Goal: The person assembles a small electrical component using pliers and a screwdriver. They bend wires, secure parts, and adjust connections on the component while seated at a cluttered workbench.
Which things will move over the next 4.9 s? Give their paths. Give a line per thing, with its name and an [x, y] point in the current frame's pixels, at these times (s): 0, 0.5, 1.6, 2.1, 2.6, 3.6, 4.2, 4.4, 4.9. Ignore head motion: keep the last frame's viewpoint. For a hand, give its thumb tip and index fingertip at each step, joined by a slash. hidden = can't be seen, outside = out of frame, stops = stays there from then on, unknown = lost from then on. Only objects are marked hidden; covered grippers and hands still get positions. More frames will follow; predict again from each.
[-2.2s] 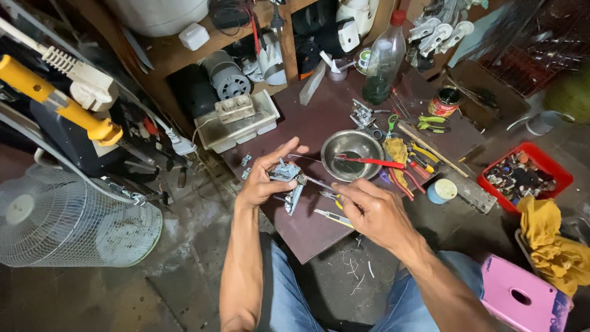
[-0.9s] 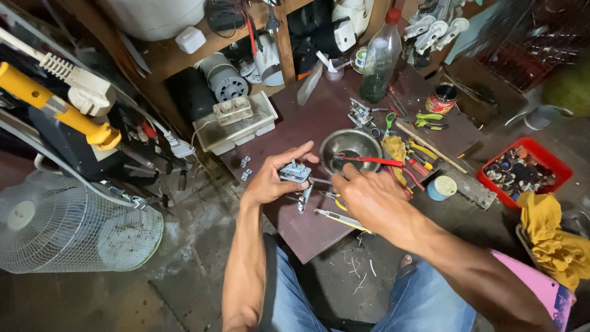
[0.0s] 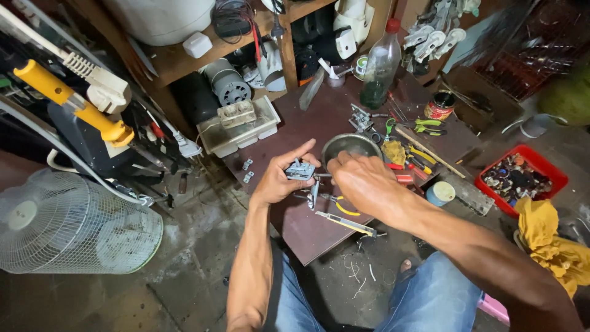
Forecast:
small metal valve and igniter assembly: [303, 175] [303, 174] [308, 174] [309, 174] [313, 177] [315, 181] [318, 184] [318, 183] [327, 193]
red-handled screwdriver: [398, 177] [393, 174] [400, 165] [403, 172] [410, 183] [414, 189] [342, 182] [415, 194] [348, 194]
left hand: [316, 184]/[315, 143] [316, 182]/[313, 145] [321, 182]/[318, 147] [323, 183]/[319, 144] [327, 187]/[322, 148] [330, 192]/[325, 149] [334, 194]/[327, 152] [333, 192]/[326, 150] [336, 197]/[340, 165]
right hand: [344, 187]/[340, 176] [336, 180]/[333, 177] [346, 176]/[341, 173] [352, 187]/[344, 174] [343, 190]/[344, 184] [350, 190]/[355, 190] [347, 190]/[352, 197] [346, 186]/[353, 191] [355, 189]/[358, 204]

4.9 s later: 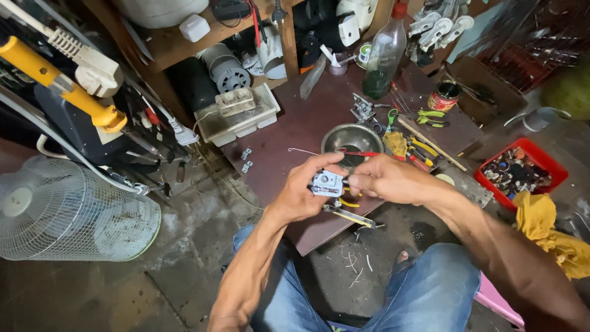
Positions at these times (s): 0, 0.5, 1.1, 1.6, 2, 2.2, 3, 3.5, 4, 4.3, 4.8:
small metal valve and igniter assembly: [327, 184] [327, 186] [321, 177] [342, 180] [317, 155] [314, 153] [292, 154] [296, 154] [288, 151] [291, 151] [288, 155]
red-handled screwdriver: [348, 185] [439, 199] [399, 223] [429, 231] [445, 235] [430, 203] [319, 195] [320, 188] [332, 221] [319, 192] [332, 223]
left hand: [336, 188]/[341, 155] [336, 189]/[339, 160] [343, 180]/[315, 144] [331, 166]/[333, 170] [300, 149]/[318, 152] [296, 149]/[309, 147] [257, 150]/[279, 148] [265, 150]/[290, 144] [261, 144]/[290, 153] [261, 147]/[296, 149] [257, 148]/[291, 155]
right hand: [355, 180]/[358, 196] [353, 186]/[353, 190] [344, 184]/[336, 189] [362, 176]/[359, 173] [439, 191]/[427, 196] [422, 210]/[421, 210] [329, 220]/[327, 194] [326, 216]/[328, 192] [324, 201]/[319, 206] [322, 213]/[327, 196] [327, 207]/[321, 213]

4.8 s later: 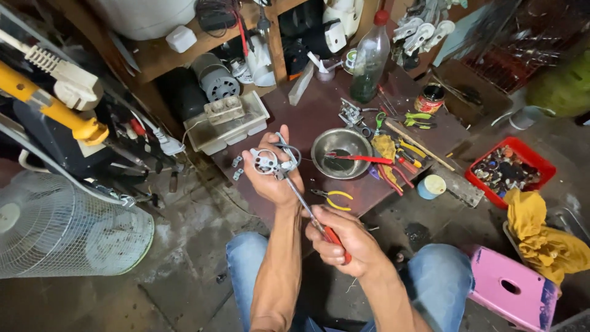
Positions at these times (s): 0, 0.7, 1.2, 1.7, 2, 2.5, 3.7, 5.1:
small metal valve and igniter assembly: [274, 161] [277, 158] [289, 162] [282, 164] [282, 165] [289, 180] [291, 179] [275, 185]
red-handled screwdriver: [321, 228] [306, 199] [308, 202] [301, 202] [349, 199] [327, 196] [323, 185] [275, 219]
left hand: [243, 156]/[276, 161] [248, 148]/[282, 155] [257, 150]/[288, 164] [250, 153]/[286, 162] [241, 163]/[274, 163] [247, 188]/[293, 179] [282, 193]/[282, 175] [259, 169]/[277, 174]
right hand: [315, 212]/[310, 218] [313, 213]/[310, 204] [313, 216]/[308, 231] [309, 215]/[304, 233] [320, 204]/[327, 193] [304, 192]/[309, 189] [302, 188]/[301, 189] [386, 148]/[393, 143]

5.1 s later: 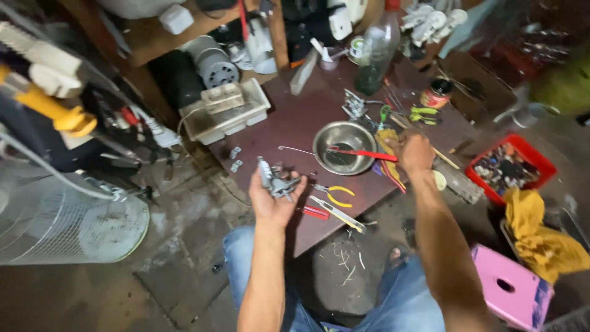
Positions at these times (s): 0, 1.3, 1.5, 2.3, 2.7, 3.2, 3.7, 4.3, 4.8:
small metal valve and igniter assembly: [277, 181] [339, 231] [340, 226] [340, 230] [342, 236] [343, 235] [344, 237] stops
left hand: [260, 164]/[279, 169] [324, 201]/[346, 207] [333, 206]/[349, 213] [330, 212]/[340, 226] [333, 221]/[345, 234] [334, 223]/[346, 235] [334, 224]/[346, 237] [336, 224]/[345, 237] [339, 227]/[348, 237]
right hand: [391, 144]/[398, 139] [381, 199]/[369, 193] [376, 201]/[365, 191] [352, 236]/[347, 234] [353, 243]/[349, 240] [355, 243]/[352, 240] [354, 244]/[351, 240] [355, 245]/[352, 242] [359, 245]/[355, 243]

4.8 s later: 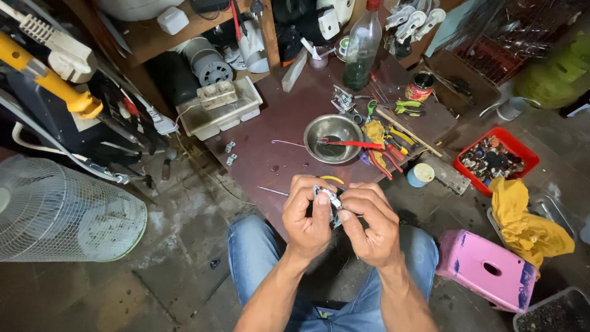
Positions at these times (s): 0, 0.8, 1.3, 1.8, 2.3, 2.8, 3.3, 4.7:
small metal valve and igniter assembly: [331, 203] [332, 196] [333, 185] [330, 181] [330, 171] [334, 170] [333, 172] [334, 178]
left hand: [323, 191]/[332, 203] [322, 183]/[332, 195] [324, 172]/[330, 187] [317, 165]/[324, 182] [318, 156]/[328, 175] [326, 155]/[336, 170] [325, 157]/[336, 170] [322, 163]/[338, 172]
right hand: [342, 210]/[339, 209] [342, 202]/[339, 203] [345, 187]/[341, 192] [338, 181]/[339, 178] [340, 173]/[337, 173] [346, 171]/[343, 174] [345, 172]/[342, 177] [344, 179]/[340, 182]

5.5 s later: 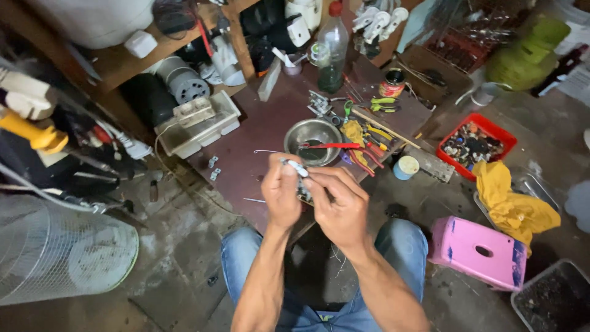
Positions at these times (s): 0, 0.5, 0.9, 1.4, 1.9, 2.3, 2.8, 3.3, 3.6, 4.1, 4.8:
small metal valve and igniter assembly: [300, 179] [301, 182] [286, 183] [293, 183] [277, 185] [250, 187] [241, 167] [243, 168] [245, 168] [240, 166] [238, 163]
red-handled pliers: [364, 159] [364, 159] [364, 159] [364, 159] [367, 149] [377, 142] [268, 227] [265, 234] [264, 233] [269, 222] [270, 219]
left hand: [289, 165]/[304, 165] [281, 174]/[282, 164] [263, 174]/[296, 162] [269, 172]/[293, 167] [252, 178]/[273, 174] [220, 180]/[247, 177] [209, 163]/[241, 155] [214, 165]/[247, 159] [216, 163]/[245, 156] [214, 166]/[240, 159] [215, 165]/[237, 153]
right hand: [308, 176]/[304, 181] [311, 180]/[308, 182] [306, 194]/[305, 184] [345, 164]/[349, 154] [365, 165]/[370, 154] [379, 147]/[375, 142] [289, 237]/[280, 231] [289, 240]/[276, 234] [299, 257]/[274, 227] [297, 243]/[281, 221] [301, 237]/[295, 205]

